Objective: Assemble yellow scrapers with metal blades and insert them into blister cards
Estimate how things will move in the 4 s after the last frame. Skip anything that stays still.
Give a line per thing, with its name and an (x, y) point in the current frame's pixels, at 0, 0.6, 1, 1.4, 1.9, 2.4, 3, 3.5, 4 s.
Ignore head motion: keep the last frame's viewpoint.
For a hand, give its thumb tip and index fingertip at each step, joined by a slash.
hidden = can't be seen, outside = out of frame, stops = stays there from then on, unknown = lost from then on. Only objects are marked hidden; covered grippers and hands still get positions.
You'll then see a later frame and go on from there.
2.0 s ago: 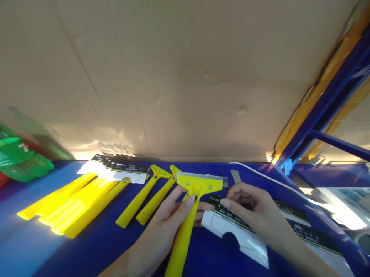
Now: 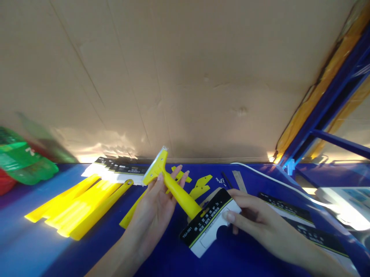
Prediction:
yellow scraper with metal blade: (178, 192) (219, 222) (233, 229) (228, 225) (216, 223) (187, 198) (116, 191) (117, 194) (109, 187)
black and white blister card: (209, 222) (208, 209) (210, 204) (209, 188) (209, 188) (198, 160) (134, 170) (133, 179) (124, 173)
left hand: (166, 173)/(167, 164) (185, 183)/(188, 180) (193, 188)/(197, 184) (203, 198)/(194, 186) (194, 191)/(185, 185) (201, 211)/(200, 203) (114, 198)/(113, 198) (116, 205)/(131, 190) (114, 193)/(125, 181)
right hand: (223, 213)/(223, 228) (218, 204)/(217, 217) (219, 200)/(221, 212) (217, 206)/(217, 181) (214, 199)/(208, 195) (205, 164)/(207, 157) (141, 166)/(147, 164) (144, 171)/(142, 171) (155, 190)/(150, 188)

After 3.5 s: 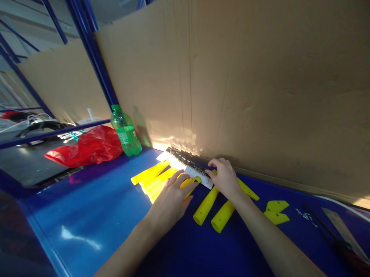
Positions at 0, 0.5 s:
yellow scraper with metal blade: (187, 183) (182, 174)
black and white blister card: (199, 174) (194, 166)
left hand: (188, 193)/(200, 184) (185, 181)/(193, 173)
right hand: (208, 169)/(206, 168) (226, 193)/(219, 189)

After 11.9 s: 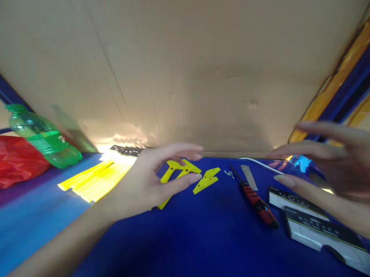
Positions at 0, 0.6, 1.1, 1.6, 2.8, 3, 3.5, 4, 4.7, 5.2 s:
yellow scraper handle: (180, 176) (180, 176) (180, 176) (180, 176) (193, 171) (194, 171) (206, 183) (205, 181) (221, 181) (219, 182)
left hand: (199, 174)/(204, 151) (219, 184)/(218, 181) (220, 177)/(215, 178) (185, 178)/(178, 178) (200, 173)/(201, 170) (200, 173)/(200, 170) (210, 192)/(209, 181) (211, 185)/(209, 178) (221, 186)/(215, 181) (221, 187)/(215, 182)
right hand: (286, 182)/(295, 143) (258, 183)/(256, 186) (276, 179)/(280, 185) (232, 170)/(223, 167) (259, 142)/(255, 143) (256, 100)/(256, 118) (237, 160)/(237, 162) (249, 170)/(248, 173) (251, 180)/(251, 175) (257, 180)/(251, 173)

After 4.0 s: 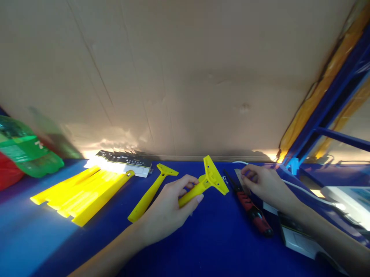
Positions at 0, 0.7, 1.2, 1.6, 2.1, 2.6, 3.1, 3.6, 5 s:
yellow scraper handle: (195, 192) (210, 191) (208, 193) (202, 195) (204, 204) (205, 205) (206, 206) (205, 202) (196, 226)
metal scraper blade: (242, 180) (242, 179) (244, 180) (242, 169) (234, 187) (234, 190) (232, 190) (233, 194) (224, 221)
left hand: (203, 193)/(202, 185) (214, 195)/(209, 188) (214, 196)/(209, 190) (208, 199)/(206, 189) (212, 210)/(211, 197) (210, 209)/(212, 195) (210, 208)/(227, 189) (208, 209)/(229, 194) (202, 229)/(208, 228)
right hand: (243, 175)/(241, 178) (245, 185)/(245, 179) (251, 185)/(245, 177) (243, 175)/(246, 169) (235, 197)/(236, 192) (234, 199)/(236, 197) (229, 202)/(227, 199) (228, 206)/(226, 202) (225, 221)/(219, 216)

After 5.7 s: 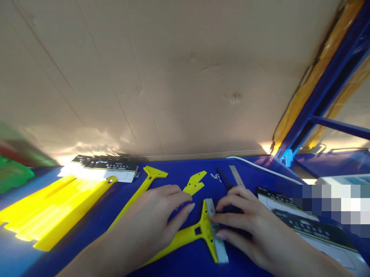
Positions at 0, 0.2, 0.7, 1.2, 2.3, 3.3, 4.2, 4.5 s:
yellow scraper handle: (176, 241) (176, 241) (176, 241) (176, 241) (180, 237) (185, 233) (186, 232) (189, 231)
metal scraper blade: (216, 230) (222, 253) stops
yellow blade clamp plate: (193, 189) (193, 189) (190, 199) (210, 182) (210, 232) (206, 234) (213, 228) (214, 229)
right hand: (216, 230)/(209, 230) (223, 218)/(215, 222) (227, 208)/(221, 213) (227, 190)/(225, 187) (213, 214)/(205, 203) (215, 223)/(204, 218) (214, 233)/(204, 209) (210, 235)/(204, 209)

